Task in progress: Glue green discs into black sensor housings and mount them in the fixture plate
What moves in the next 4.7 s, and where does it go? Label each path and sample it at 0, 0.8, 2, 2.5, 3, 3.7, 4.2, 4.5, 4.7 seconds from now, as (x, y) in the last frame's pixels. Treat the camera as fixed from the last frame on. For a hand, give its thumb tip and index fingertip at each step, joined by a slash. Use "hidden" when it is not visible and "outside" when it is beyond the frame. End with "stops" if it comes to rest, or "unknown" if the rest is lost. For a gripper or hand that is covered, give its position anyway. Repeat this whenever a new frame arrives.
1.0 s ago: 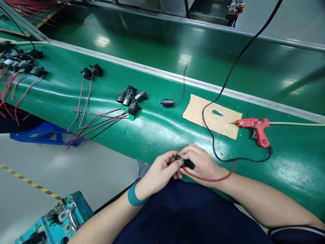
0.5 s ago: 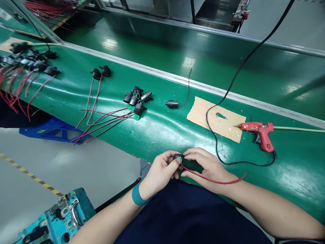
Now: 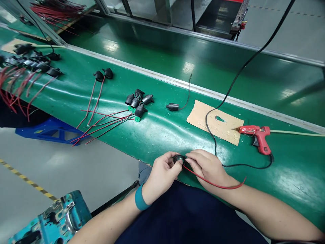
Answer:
black sensor housing with green disc and red wire: (179, 161) (183, 162) (182, 167) (185, 170) stops
left hand: (183, 160)/(182, 158) (187, 165)/(181, 159) (190, 171)/(184, 170) (190, 173)/(185, 168) (189, 167)/(192, 165) stops
right hand: (190, 161)/(184, 159) (203, 178)/(194, 169) (190, 168)/(189, 171) (198, 179)/(192, 171) (190, 176)/(186, 168) (188, 178)/(186, 166) stops

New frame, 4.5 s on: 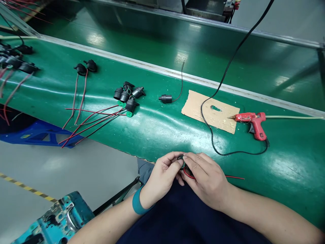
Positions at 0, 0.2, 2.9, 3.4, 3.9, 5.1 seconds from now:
black sensor housing with green disc and red wire: (181, 161) (181, 162) (150, 109) (150, 114) (150, 119) (150, 119)
black sensor housing with green disc and red wire: (131, 105) (131, 105) (131, 105) hidden hidden (123, 142)
left hand: (185, 159)/(188, 156) (185, 159)/(187, 155) (158, 110)/(148, 111) unknown
right hand: (185, 171)/(181, 159) (186, 171)/(182, 159) (180, 106)/(175, 100) (177, 146)/(179, 149) (177, 152)/(178, 149) (140, 141)/(150, 147)

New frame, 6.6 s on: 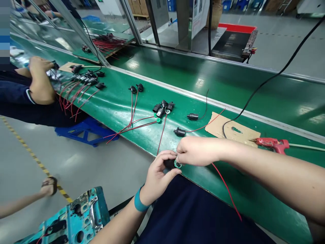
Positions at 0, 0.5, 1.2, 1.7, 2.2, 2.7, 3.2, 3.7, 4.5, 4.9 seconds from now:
black sensor housing with green disc and red wire: (171, 163) (169, 171) (155, 167) (187, 136) (220, 133) (219, 133) (220, 134) (236, 152) (236, 153) (233, 153)
red hot glue gun with glue stick: (275, 144) (275, 144) (275, 144) (275, 144) (278, 145) (283, 141) outside (279, 154) (270, 156) (274, 157)
left hand: (180, 170)/(176, 159) (176, 173)/(178, 178) (150, 158)/(159, 160) (189, 126)/(190, 130) (224, 123)/(219, 127) (223, 123)/(220, 127) (222, 125)/(220, 129) (235, 140)/(236, 149) (234, 141)/(235, 150) (231, 143)/(230, 151)
right hand: (180, 162)/(187, 166) (182, 157)/(188, 161) (182, 127)/(183, 125) (282, 151)/(284, 157) (271, 148)/(275, 155) (282, 145)/(285, 149) outside/(315, 155) (277, 162)/(266, 165) (268, 167)/(261, 166) (274, 167)/(263, 164)

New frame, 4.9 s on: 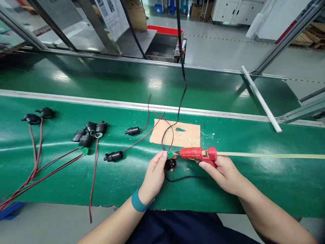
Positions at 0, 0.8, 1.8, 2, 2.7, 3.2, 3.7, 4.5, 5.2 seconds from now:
black sensor housing with green disc and red wire: (170, 163) hidden (128, 161) (128, 161) (134, 157) (162, 186) (157, 186) (154, 181) (156, 178)
red hot glue gun with glue stick: (198, 155) (189, 173) (193, 176) (196, 174) (196, 156) (204, 158) (189, 169) (179, 168) (180, 164)
left hand: (166, 152)/(172, 158) (234, 154)/(221, 152) (221, 160)/(220, 168) (218, 160)/(219, 165) (142, 162)/(141, 158) (168, 182)/(170, 176) (154, 170)/(167, 173) (152, 165)/(165, 170) (155, 163)/(168, 170)
right hand: (202, 164)/(197, 162) (192, 180)/(195, 181) (192, 180)/(191, 178) (193, 177)/(197, 179) (198, 165)/(194, 167) (208, 168)/(203, 172) (194, 181)/(190, 178) (184, 177)/(177, 172) (183, 173)/(183, 174)

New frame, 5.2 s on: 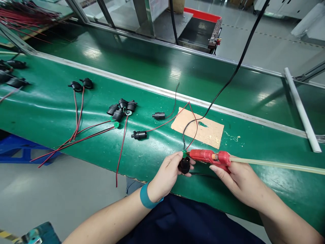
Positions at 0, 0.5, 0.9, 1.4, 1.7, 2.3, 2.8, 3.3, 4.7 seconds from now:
black sensor housing with green disc and red wire: (184, 165) (185, 165) (185, 163) (185, 160) (182, 160) (160, 166) (142, 176) (111, 182) (102, 186)
red hot glue gun with glue stick: (210, 158) (211, 159) (210, 159) (208, 160) (223, 159) (242, 135) stops
left hand: (185, 151)/(193, 160) (185, 151)/(194, 160) (184, 150)/(193, 152) (185, 148)/(191, 146) (182, 147)/(190, 147) (156, 154)/(171, 152) (141, 161)/(157, 165) (114, 162)/(127, 171) (97, 183)/(116, 178)
right hand: (214, 167)/(211, 168) (215, 168)/(211, 168) (214, 169)/(210, 166) (211, 170)/(208, 167) (226, 169)/(220, 168) (242, 134)/(246, 135) (153, 156)/(157, 161) (116, 163)/(107, 152) (109, 175)/(117, 177)

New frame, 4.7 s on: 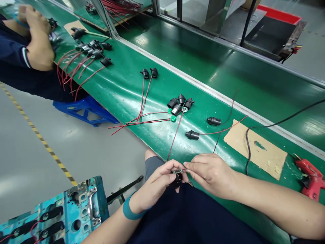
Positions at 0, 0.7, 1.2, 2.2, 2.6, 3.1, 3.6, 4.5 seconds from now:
black sensor housing with green disc and red wire: (178, 178) (174, 176) (176, 179) (174, 182) (173, 179) (174, 175) (178, 170) (180, 170)
left hand: (177, 174)/(185, 174) (177, 176)/(181, 166) (178, 179)/(183, 168) (179, 184)/(185, 172) (175, 184)/(181, 171) (176, 185)/(178, 154) (184, 171)/(184, 167) (186, 169)/(187, 166)
right hand: (188, 171)/(186, 173) (185, 177)/(184, 177) (188, 181)/(190, 186) (184, 185)/(189, 191) (176, 182)/(177, 186) unknown

